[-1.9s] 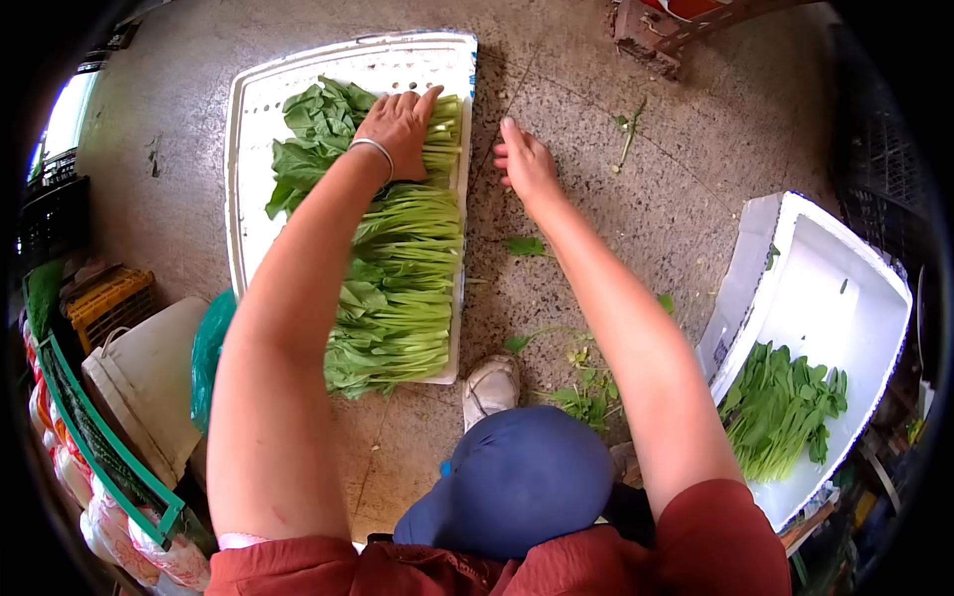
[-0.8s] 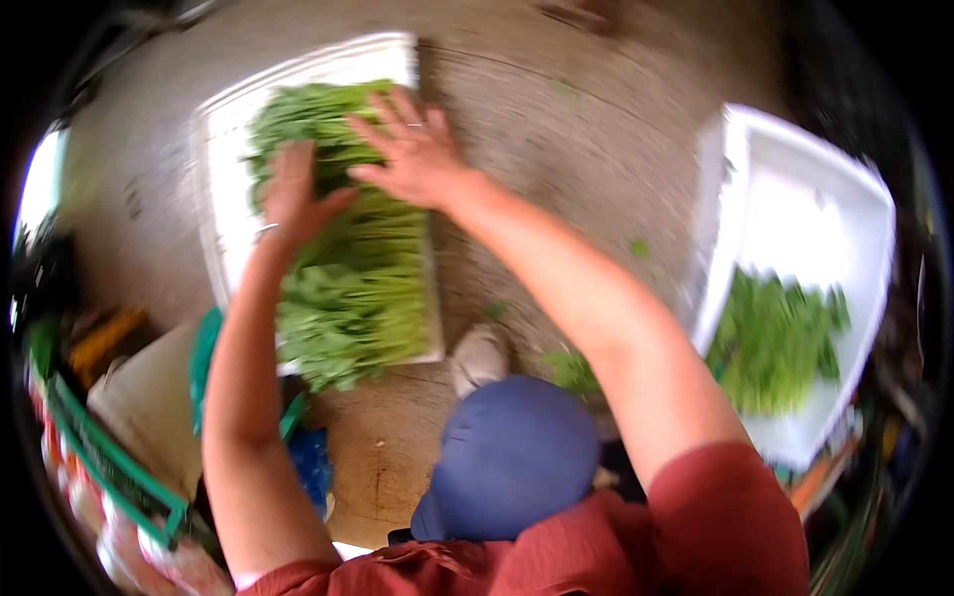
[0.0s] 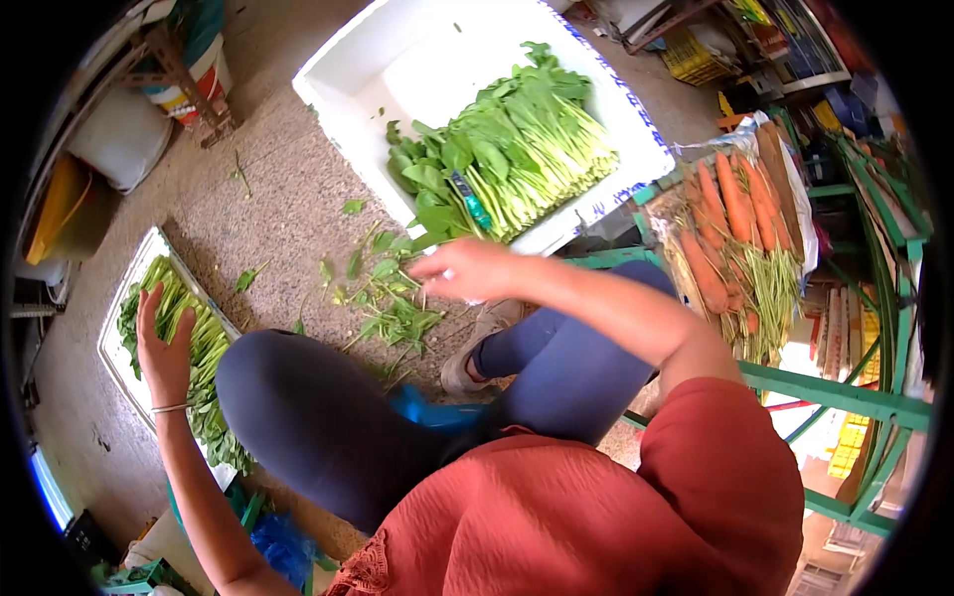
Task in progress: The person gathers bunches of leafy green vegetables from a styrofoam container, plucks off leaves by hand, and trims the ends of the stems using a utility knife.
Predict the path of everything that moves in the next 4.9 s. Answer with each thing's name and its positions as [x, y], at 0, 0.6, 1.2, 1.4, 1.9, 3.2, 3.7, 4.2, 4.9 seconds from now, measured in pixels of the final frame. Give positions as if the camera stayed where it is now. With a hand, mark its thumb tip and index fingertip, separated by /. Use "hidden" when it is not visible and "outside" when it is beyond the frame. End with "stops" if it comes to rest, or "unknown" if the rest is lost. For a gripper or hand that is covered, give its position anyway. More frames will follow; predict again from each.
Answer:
bunch of leafy greens: [519, 152] [519, 152] [519, 152] [519, 152] [515, 148] [498, 147] [481, 147] [457, 157] [449, 165]
left hand: [182, 312]/[157, 284] [413, 309]/[407, 256] [374, 308]/[361, 251] [371, 315]/[362, 256] [380, 313]/[374, 256] [527, 122]/[494, 157] [506, 152]/[512, 158] [489, 171]/[498, 170] [470, 182]/[481, 178]
right hand: [426, 292]/[413, 276] [563, 138]/[592, 134] [548, 142]/[582, 140] [548, 149]/[593, 132] [542, 167]/[588, 134] [529, 188]/[546, 145] [523, 175]/[525, 174] [538, 164]/[526, 158] [527, 178]/[546, 182]

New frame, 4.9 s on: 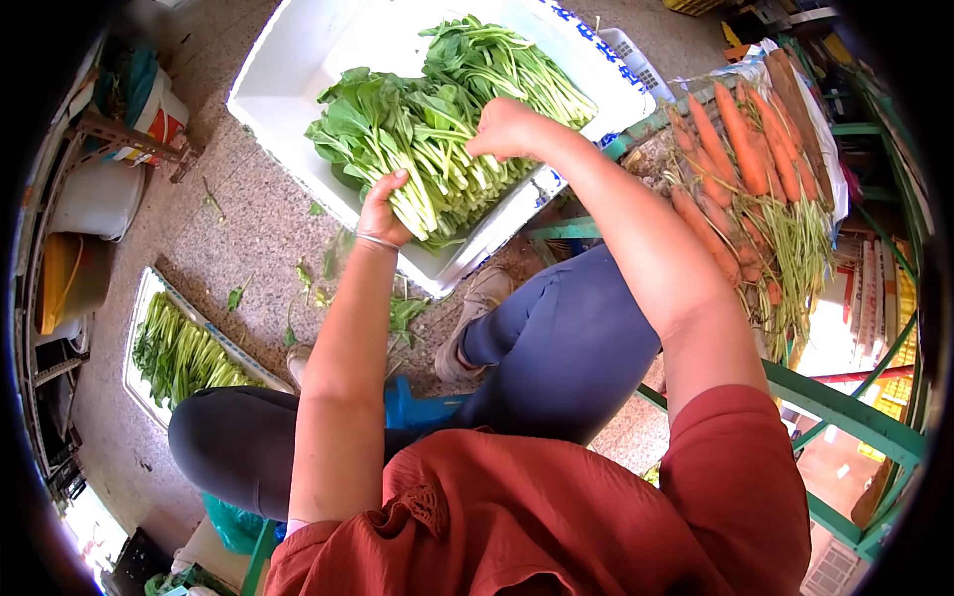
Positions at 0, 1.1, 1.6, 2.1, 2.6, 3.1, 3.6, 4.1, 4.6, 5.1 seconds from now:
single light green leaf: hidden [441, 114] [433, 116] [450, 110] [457, 341] hidden hidden hidden hidden hidden
left hand: [401, 171]/[418, 162] [401, 178]/[421, 161] [404, 171]/[426, 152] [406, 169]/[428, 153] [402, 172]/[428, 150] [383, 181]/[412, 154] [374, 186]/[415, 153] [366, 185]/[407, 152] [364, 186]/[411, 141] [362, 178]/[404, 134]
right hand: [470, 151]/[494, 151] [438, 145]/[459, 149] [432, 128]/[441, 133] [458, 131]/[469, 134] [490, 221]/[515, 205] [472, 184]/[492, 150] [483, 154]/[500, 159] [471, 155]/[485, 108] stops

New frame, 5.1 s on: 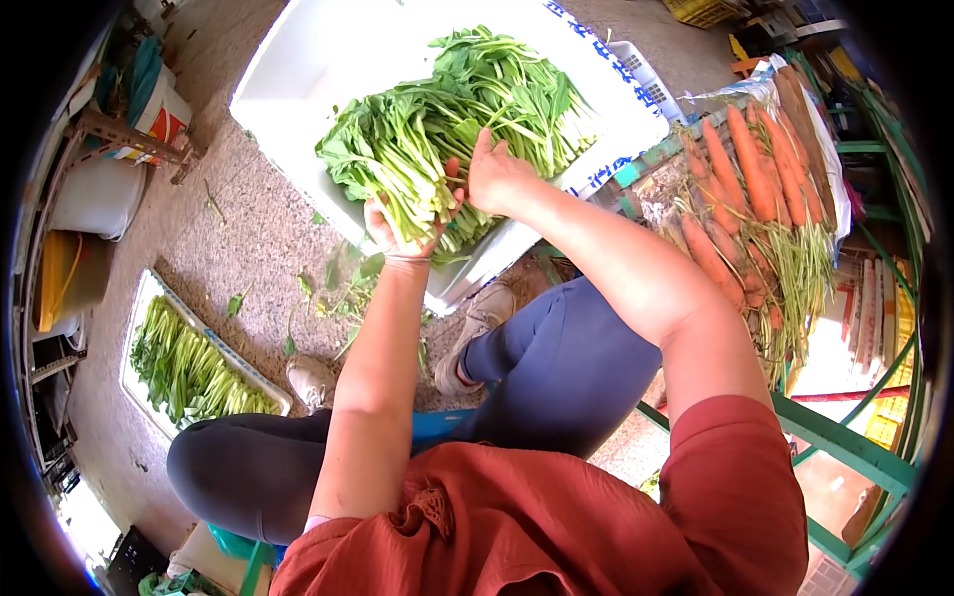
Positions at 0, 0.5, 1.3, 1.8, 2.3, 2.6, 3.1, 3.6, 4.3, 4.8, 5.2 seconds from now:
bunch of leafy greens: [388, 161] [377, 175] [255, 196] [136, 240] [238, 293] [267, 285] [228, 301] [97, 297] [214, 434] [224, 479] [222, 524]
left hand: [369, 194]/[412, 149] [352, 212]/[403, 160] [242, 261]/[283, 177] [192, 302]/[186, 247] [235, 307]/[223, 282] [259, 300]/[258, 285] [260, 323]/[250, 305] [175, 344]/[165, 307] [328, 439]/[269, 373] outside/[306, 576] [298, 511]/[146, 476]
right hand: [475, 178]/[492, 126] [475, 173]/[499, 129] [445, 126]/[505, 85] [164, 323]/[149, 263] [227, 276]/[221, 276] [253, 276]/[255, 276] [225, 280]/[229, 283] [133, 357]/[124, 305] [277, 453]/[223, 398] [255, 442]/[222, 431] [253, 468]/[182, 450]

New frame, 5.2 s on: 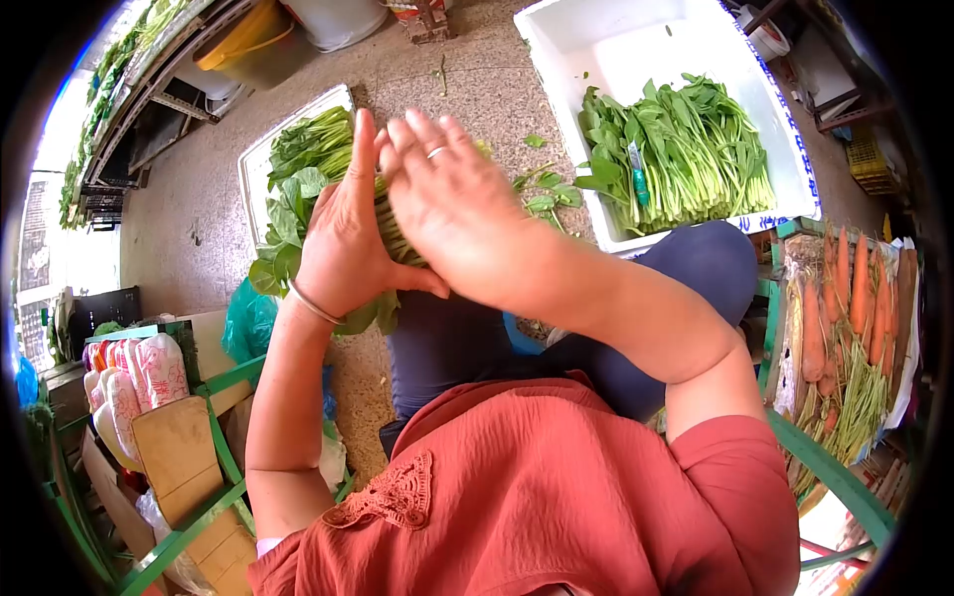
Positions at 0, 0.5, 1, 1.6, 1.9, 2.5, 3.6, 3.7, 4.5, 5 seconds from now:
bunch of leafy greens: [365, 223] [366, 216] [364, 234] [366, 245] [357, 244] [347, 241] [339, 254] [339, 254] [353, 253] [358, 249]
left hand: [442, 280]/[358, 114] [394, 256]/[375, 147] [394, 278]/[382, 171] [405, 284]/[389, 177] [401, 275]/[380, 171] [393, 276]/[361, 175] [432, 256]/[333, 165] [434, 253]/[333, 165] [444, 254]/[357, 162] [430, 256]/[338, 157]
right hand: [425, 222]/[399, 142] [574, 147]/[531, 113] [506, 161]/[481, 103] [460, 177]/[430, 122] [502, 118]/[439, 89] [483, 153]/[429, 121] [397, 151]/[411, 138] [398, 144]/[407, 136] [415, 192]/[402, 196] [406, 183]/[405, 182]

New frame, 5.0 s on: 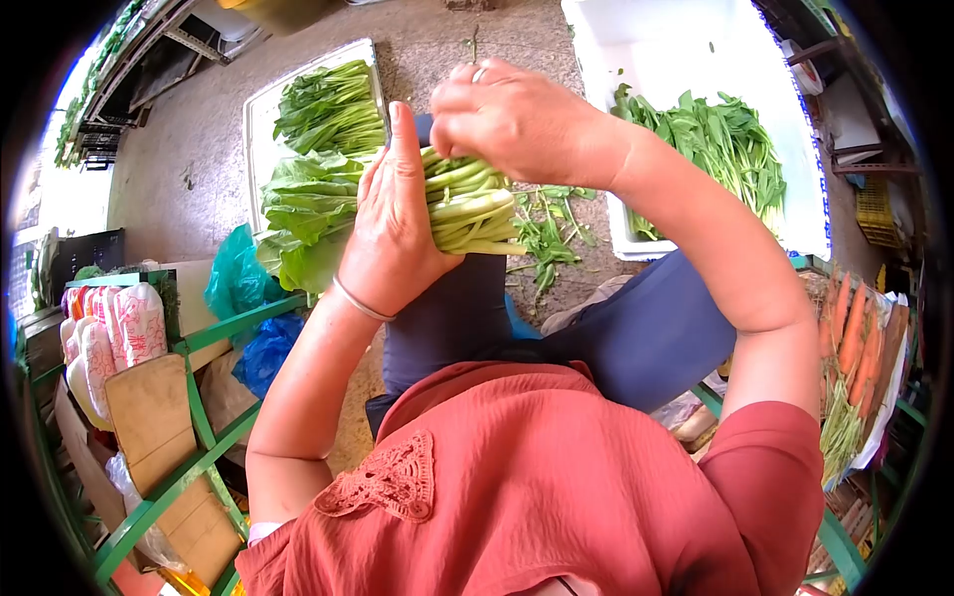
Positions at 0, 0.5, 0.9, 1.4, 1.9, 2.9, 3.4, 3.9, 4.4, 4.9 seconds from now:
small leaf with thin stalk: hidden hidden [412, 153] [543, 119] hidden hidden hidden hidden hidden hidden
left hand: [460, 230]/[389, 103] [445, 244]/[389, 113] [435, 242]/[388, 116] [438, 235]/[407, 118] [441, 236]/[422, 142] [438, 238]/[402, 123] [449, 247]/[414, 118] [437, 236]/[427, 129] [427, 215]/[424, 129] [422, 218]/[419, 129]
right hand: [455, 147]/[452, 146] [458, 137]/[439, 135] [443, 152]/[431, 150] [561, 101]/[555, 100] [511, 157]/[488, 130] [571, 144]/[576, 137] [469, 228]/[484, 210] [460, 228]/[493, 205] [498, 200]/[514, 206] [496, 245]/[490, 227]

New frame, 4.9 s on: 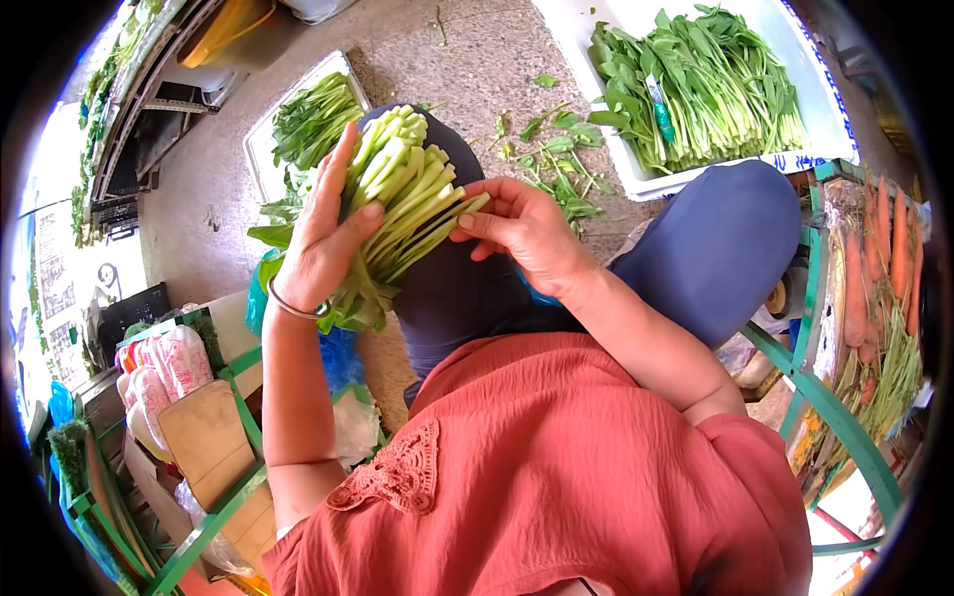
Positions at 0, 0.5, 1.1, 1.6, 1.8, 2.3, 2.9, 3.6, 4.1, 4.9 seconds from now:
bunch of leafy greens: [365, 212] [360, 206] [349, 206] [346, 226] [341, 227] [337, 221] [328, 224] [323, 231] [319, 222] [317, 218]
left hand: [378, 208]/[354, 128] [419, 229]/[358, 120] [410, 228]/[350, 125] [433, 223]/[390, 140] [431, 221]/[388, 137] [420, 200]/[367, 135] [441, 215]/[380, 146] [426, 210]/[379, 138] [420, 205]/[368, 142] [415, 191]/[359, 132]
right hand: [463, 215]/[460, 198] [453, 194]/[460, 178] [429, 198]/[437, 178] [405, 127]/[449, 106] [422, 124]/[428, 109] [397, 169]/[408, 123] [475, 105]/[425, 70] [476, 113]/[411, 106] [446, 74]/[412, 86] [424, 119]/[390, 104]

